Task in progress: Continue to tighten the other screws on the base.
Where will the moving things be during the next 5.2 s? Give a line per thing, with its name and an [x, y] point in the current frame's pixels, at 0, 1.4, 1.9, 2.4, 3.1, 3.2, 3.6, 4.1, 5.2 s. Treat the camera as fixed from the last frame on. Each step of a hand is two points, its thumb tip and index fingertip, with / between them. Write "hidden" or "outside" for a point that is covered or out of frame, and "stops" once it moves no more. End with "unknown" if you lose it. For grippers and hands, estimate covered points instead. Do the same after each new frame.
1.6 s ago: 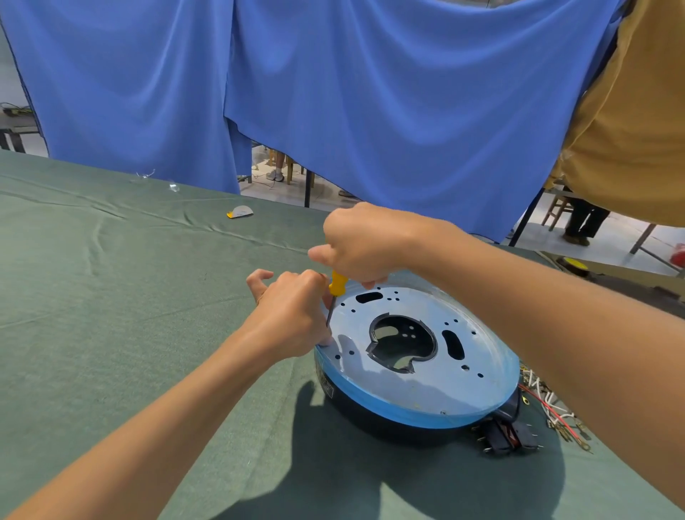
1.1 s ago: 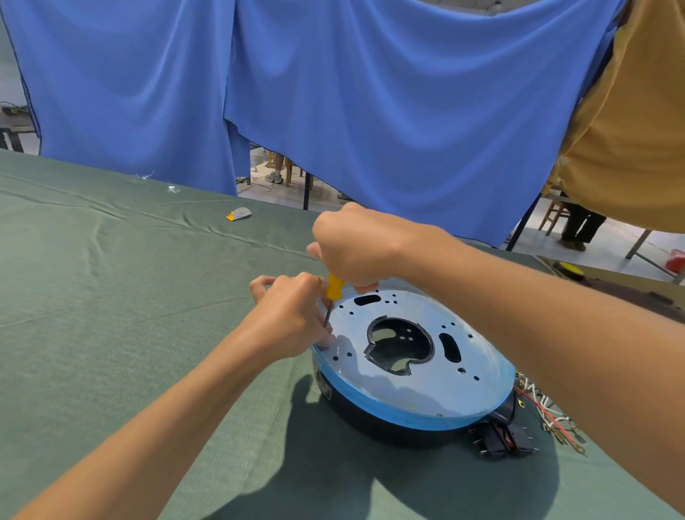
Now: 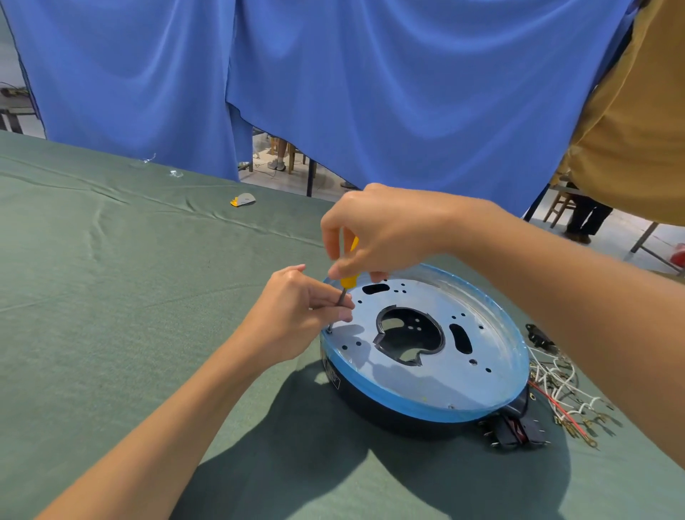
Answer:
yellow-handled screwdriver: [349, 279] [337, 277] [344, 276] [344, 272] [341, 279] [344, 277] [349, 280] [348, 280] [343, 304]
left hand: [346, 306]/[351, 302] [324, 298]/[338, 278] [323, 298]/[327, 275] [325, 297]/[329, 276] [325, 297]/[328, 275] [323, 297]/[326, 276] [320, 297]/[333, 274] [321, 296]/[332, 275] [326, 296]/[333, 277]
right hand: [322, 268]/[343, 263] [331, 274]/[358, 272] [341, 285]/[342, 280] [338, 277]/[348, 281] [346, 274]/[363, 278] [342, 277]/[367, 273] [335, 271]/[359, 274] [335, 280]/[361, 277] [345, 296]/[359, 280]

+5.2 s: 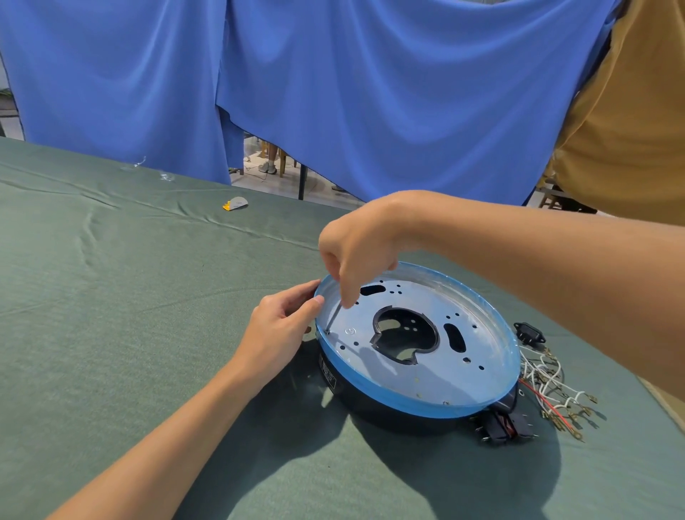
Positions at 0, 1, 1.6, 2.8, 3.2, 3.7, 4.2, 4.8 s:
yellow-handled screwdriver: [338, 306] [352, 282] [340, 277] [362, 285] [369, 279] [411, 271] [548, 375] [541, 364]
round blue and black appliance base: [417, 344] [417, 345] [416, 345] [412, 344] [420, 342] [412, 348] [414, 347] [433, 338]
left hand: [321, 297]/[327, 279] [320, 299]/[332, 281] [320, 297]/[331, 281] [297, 344]/[319, 356] [323, 362]/[332, 367] [338, 304]/[332, 338] [349, 331]/[335, 331] [357, 310]/[348, 316]
right hand: [340, 298]/[353, 282] [327, 269]/[365, 269] [335, 276]/[348, 268] [360, 284]/[360, 302] [366, 278]/[364, 294] [407, 269]/[413, 287] [516, 368]/[503, 417] [509, 372]/[503, 402]

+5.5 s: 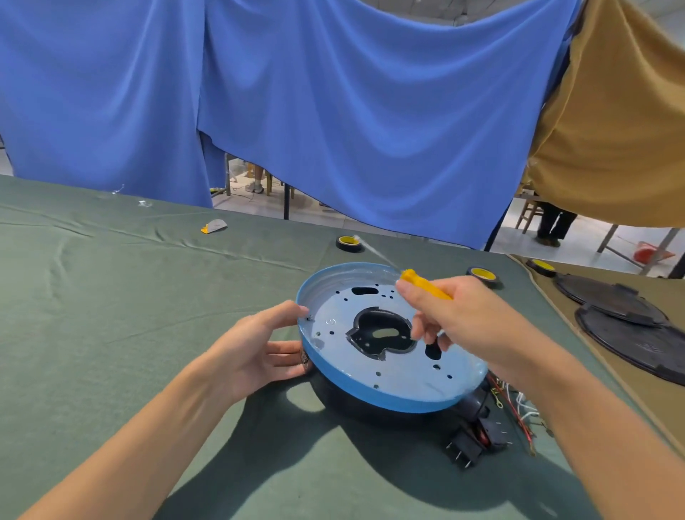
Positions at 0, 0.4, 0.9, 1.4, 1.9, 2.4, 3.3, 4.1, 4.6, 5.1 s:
yellow-handled screwdriver: [410, 278] [368, 274] [343, 255] [323, 259] [321, 262] [312, 263] [319, 263] [312, 267] [318, 267] [310, 261]
round blue and black appliance base: [393, 342] [377, 340] [379, 340] [379, 340] [380, 340] stops
left hand: [314, 320]/[313, 321] [287, 313]/[299, 320] [294, 299]/[301, 309] [293, 289]/[303, 308] [293, 289]/[301, 310] [294, 292]/[304, 311] [297, 296]/[303, 309] [298, 298]/[304, 308] [299, 300]/[304, 313] [298, 298]/[302, 314]
right hand: [395, 280]/[411, 329] [357, 281]/[367, 295] [335, 227]/[354, 247] [315, 232]/[331, 249] [306, 244]/[323, 251] [305, 266]/[306, 261] [307, 251]/[330, 262] [298, 245]/[328, 265] [309, 237]/[332, 257] [321, 256]/[307, 269]

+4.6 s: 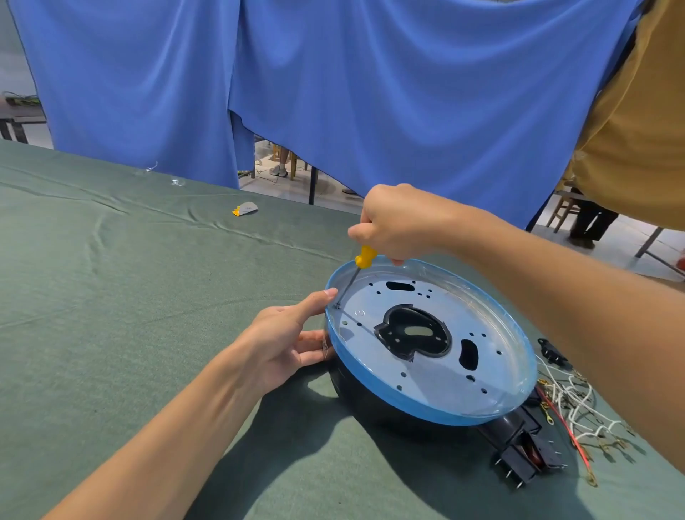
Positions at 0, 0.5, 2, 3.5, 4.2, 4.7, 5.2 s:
yellow-handled screwdriver: [364, 259] [357, 253] [358, 255] [350, 293] [355, 296] [345, 302] [356, 310]
round blue and black appliance base: [428, 345] [429, 345] [430, 344] [427, 346] [426, 349] [424, 350] [431, 368]
left hand: [342, 293]/[343, 306] [340, 290]/[341, 306] [340, 290]/[341, 304] [340, 290]/[344, 304] [339, 291]/[342, 306] [340, 291]/[345, 312] [347, 336]/[324, 336]
right hand: [355, 226]/[381, 249] [369, 247]/[354, 261] [359, 256]/[355, 253] [337, 301]/[341, 305] [341, 301]/[334, 307] [346, 304]/[343, 312] [335, 327]/[328, 330]

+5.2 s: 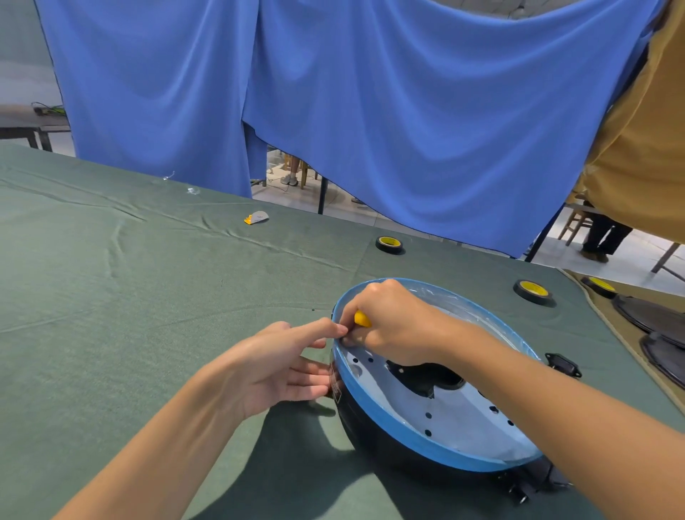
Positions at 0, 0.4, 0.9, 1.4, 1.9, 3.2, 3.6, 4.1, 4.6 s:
yellow-handled screwdriver: [363, 319] [400, 346] [391, 300] [407, 357] [409, 360] [383, 268] [359, 265] [348, 269] [339, 273]
round blue and black appliance base: [436, 378] [437, 389] [428, 358] [422, 358] [421, 357] [417, 366] [415, 367] [413, 367] [419, 366]
left hand: [353, 345]/[330, 344] [354, 360]/[328, 359] [344, 296]/[326, 310] [341, 298]/[328, 311] [338, 298]/[334, 314] [324, 322]/[334, 327] [332, 332]/[335, 319] [320, 316]/[326, 325] [315, 315]/[311, 329]
right hand: [342, 336]/[335, 338] [338, 345]/[341, 346] [353, 329]/[363, 330] [383, 410]/[402, 390] [384, 411]/[400, 392] [371, 240]/[380, 228] [345, 238]/[351, 226] [332, 246]/[336, 235] [334, 260]/[329, 264]

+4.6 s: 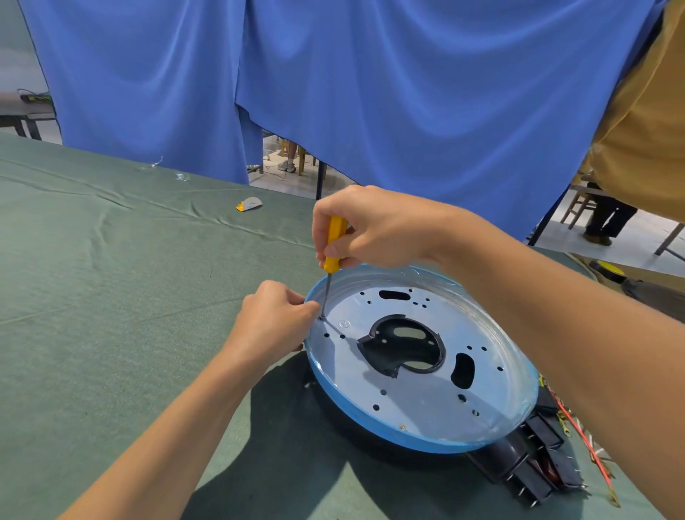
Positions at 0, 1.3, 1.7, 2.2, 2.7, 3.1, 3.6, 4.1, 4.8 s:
left hand: [309, 307]/[304, 322] [307, 307]/[300, 328] [306, 308]/[298, 331] [340, 293]/[342, 280] [329, 294]/[338, 290] [328, 308]/[330, 291] [321, 314]/[322, 313] [333, 315]/[322, 310] [331, 317]/[326, 312]
right hand: [326, 248]/[320, 252] [327, 259]/[314, 266] [319, 254]/[336, 259] [317, 240]/[344, 245] [322, 257]/[334, 263] [340, 235]/[351, 255] [322, 261]/[348, 253] [328, 263]/[317, 266] [323, 244]/[340, 260]

